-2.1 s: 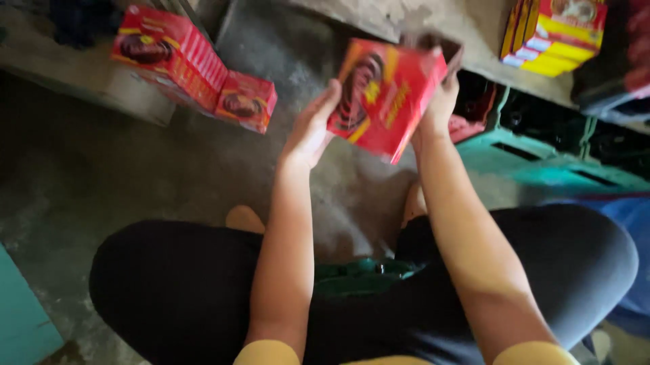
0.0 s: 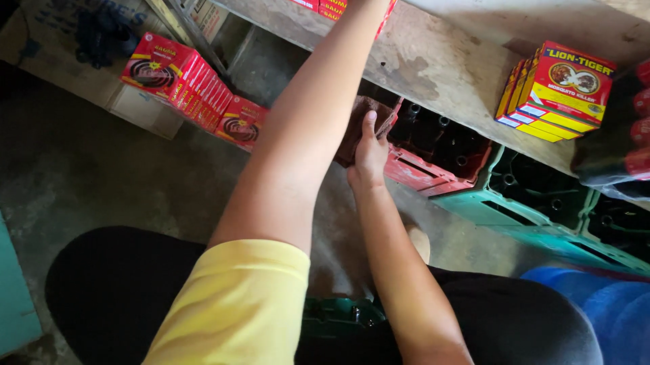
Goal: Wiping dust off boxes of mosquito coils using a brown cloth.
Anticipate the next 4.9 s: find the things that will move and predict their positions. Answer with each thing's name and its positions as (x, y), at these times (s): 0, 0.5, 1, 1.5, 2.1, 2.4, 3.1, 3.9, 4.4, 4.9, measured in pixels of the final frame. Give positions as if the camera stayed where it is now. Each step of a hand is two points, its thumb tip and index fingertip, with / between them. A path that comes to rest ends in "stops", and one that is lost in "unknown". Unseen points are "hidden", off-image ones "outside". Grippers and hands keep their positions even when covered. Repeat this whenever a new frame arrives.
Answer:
brown cloth: (364, 127) (350, 139) (333, 173) (314, 153) (278, 156) (330, 127) (273, 142) (304, 129) (310, 125) (257, 151)
red mosquito coil box: (243, 122) (243, 122) (243, 122) (249, 142) (256, 142) (283, 175) (264, 120) (264, 148) (255, 143) (270, 123)
right hand: (373, 112)/(366, 108) (364, 122)/(363, 116) (329, 159)/(330, 159) (317, 140)/(314, 134) (281, 184)/(265, 145) (319, 148)/(320, 118) (276, 162)/(266, 124) (294, 150)/(291, 107) (299, 135)/(301, 108) (263, 176)/(256, 131)

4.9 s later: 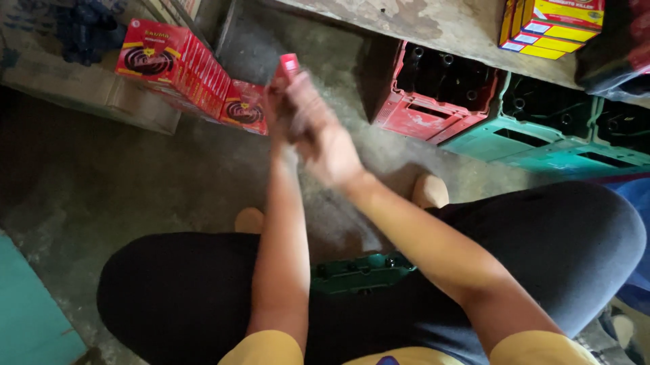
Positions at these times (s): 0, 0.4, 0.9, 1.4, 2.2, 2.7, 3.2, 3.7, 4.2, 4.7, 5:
brown cloth: (299, 109) (317, 74) (346, 62) (342, 72) (333, 91) (299, 112) (298, 121) (382, 55) (364, 56) (360, 57) (371, 72)
red mosquito coil box: (289, 86) (315, 107) (321, 98) (318, 106) (285, 97) (303, 74) (302, 74) (315, 58) (333, 80) (324, 81) (332, 69)
left hand: (289, 93)/(278, 81) (304, 101)/(313, 88) (296, 91)/(323, 81) (294, 96)/(315, 82) (246, 95)/(266, 83) (279, 89)/(288, 87) (286, 83)/(295, 76) (314, 75)/(307, 61) (327, 95)/(328, 63) (331, 87)/(326, 61) (307, 65)/(323, 50)
right hand: (308, 137)/(296, 86) (313, 98)/(310, 50) (331, 88)/(325, 57) (331, 91)/(329, 59) (327, 93)/(325, 65) (310, 144)/(299, 130) (305, 140)/(290, 104) (374, 57)/(377, 30) (353, 78)/(356, 56) (350, 72)/(352, 37) (364, 75)/(365, 54)

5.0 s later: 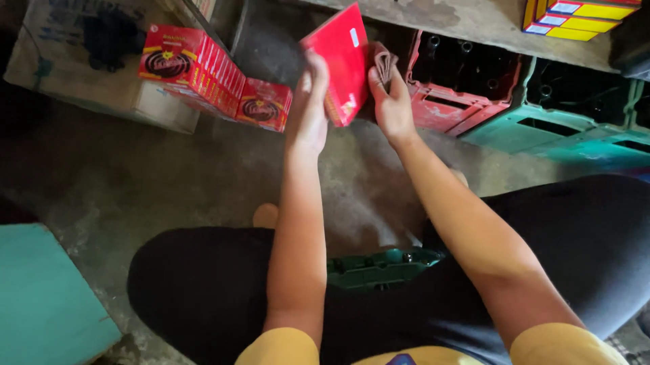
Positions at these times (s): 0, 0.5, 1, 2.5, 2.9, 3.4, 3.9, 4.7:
brown cloth: (382, 65) (357, 146) (353, 208) (348, 207) (327, 212) (325, 201) (338, 104) (327, 109)
red mosquito coil box: (339, 64) (337, 96) (416, 27) hidden outside outside outside hidden
red mosquito coil box: (264, 103) (264, 103) (264, 103) (264, 103) (264, 103) (231, 119) (247, 131) (329, 117)
left hand: (315, 61)/(332, 45) (312, 98)/(317, 93) (389, 42)/(383, 33) unknown
right hand: (374, 69)/(375, 47) (343, 138)/(339, 124) (323, 196)/(319, 197) (317, 195)/(318, 201) (319, 214)/(319, 215) (324, 193)/(323, 193) (330, 111)/(331, 100) (333, 134)/(320, 101)

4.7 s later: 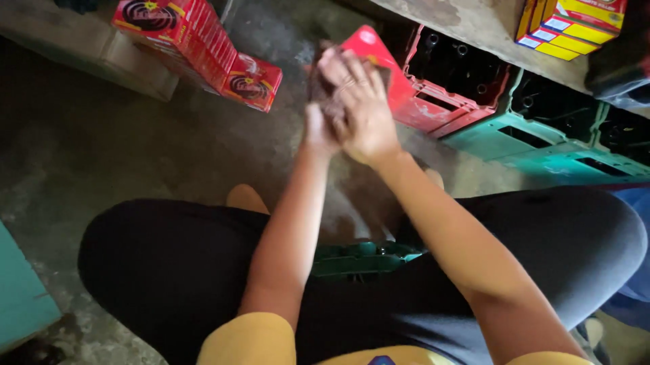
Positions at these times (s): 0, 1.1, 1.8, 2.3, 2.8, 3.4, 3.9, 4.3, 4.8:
brown cloth: (337, 83) (339, 94) (362, 63) (362, 69) (353, 52) (378, 48) (374, 59) (391, 50) (342, 65)
red mosquito coil box: (368, 69) (339, 52) (329, 74) (334, 73) (338, 98) (347, 71) (350, 74) (345, 70) (318, 45)
left hand: (313, 80)/(346, 62) (280, 55)/(330, 52) (317, 65)/(330, 57) (337, 65)/(309, 50) (338, 91)/(337, 80) (321, 51)/(363, 50) (334, 49)/(362, 42) (331, 60)/(344, 56) (292, 57)/(315, 48)
right hand: (339, 111)/(332, 73) (343, 124)/(325, 93) (351, 90)/(345, 65) (346, 85)/(358, 55) (339, 69)/(370, 15) (361, 66)/(371, 40) (360, 68)/(371, 29) (373, 60)/(390, 23) (329, 86)/(343, 46)

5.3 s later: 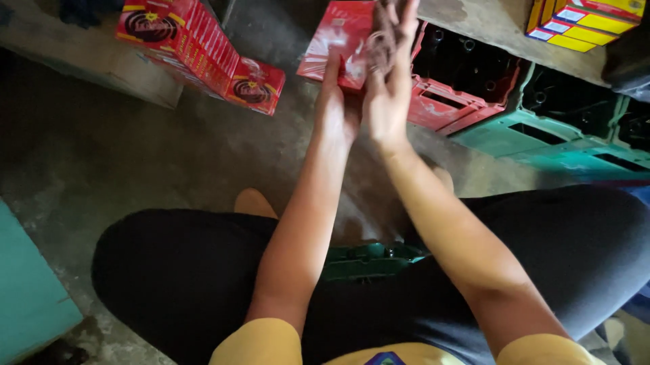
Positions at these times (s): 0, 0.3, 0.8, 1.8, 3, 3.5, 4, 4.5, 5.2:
brown cloth: (381, 49) (318, 87) (342, 54) (438, 45) hidden (324, 147) (326, 149) (327, 150) (328, 136)
red mosquito coil box: (340, 45) (274, 38) (378, 9) (395, 81) outside outside outside stops
red mosquito coil box: (154, 21) (154, 21) (154, 21) (154, 21) (154, 21) (154, 21) (154, 21) (154, 21) (151, 72)
left hand: (328, 55)/(351, 46) (272, 49)/(295, 50) (332, 82)/(326, 65) (385, 89)/(386, 54) (430, 14)/(412, 6) outside outside (204, 38)/(193, 42) (178, 81)/(174, 90)
right hand: (366, 59)/(408, 7) (324, 87)/(320, 61) (347, 86)/(322, 79) (422, 53)/(433, 31) (329, 151)/(331, 143) (340, 153)/(342, 146) (326, 162)/(330, 156) (324, 140)/(325, 146) (329, 118)/(325, 124)

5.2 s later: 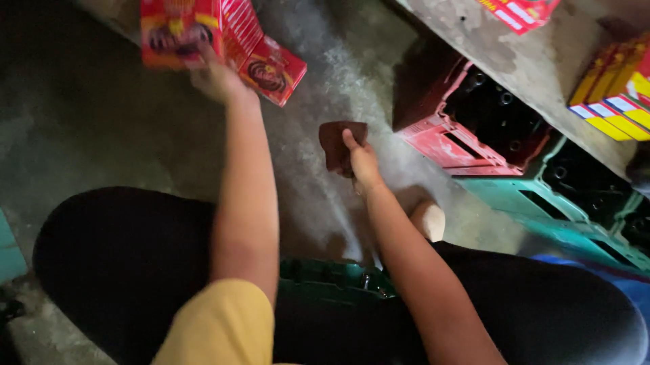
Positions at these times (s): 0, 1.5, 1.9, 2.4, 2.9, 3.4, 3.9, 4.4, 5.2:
brown cloth: (341, 146) (459, 87) (407, 97) (402, 101) (399, 107) (396, 107) (427, 90) (385, 96) (446, 79)
red mosquito coil box: (181, 28) (422, 84) (425, 62) (421, 59) (425, 66) (422, 76) (377, 97) (386, 46) (404, 94)
left hand: (206, 45)/(198, 52) (384, 56)/(438, 52) (374, 54)/(426, 54) (362, 44)/(415, 46) (369, 48)/(417, 54) (369, 55)/(411, 61) (366, 70)/(355, 65) (367, 82)/(373, 70) (395, 99)/(395, 47)
right hand: (349, 130)/(342, 133) (432, 116)/(451, 70) (405, 128)/(419, 75) (404, 135)/(414, 73) (403, 132)/(411, 100) (396, 131)/(404, 108) (420, 110)/(430, 69) (375, 124)/(368, 91) (431, 89)/(463, 50)

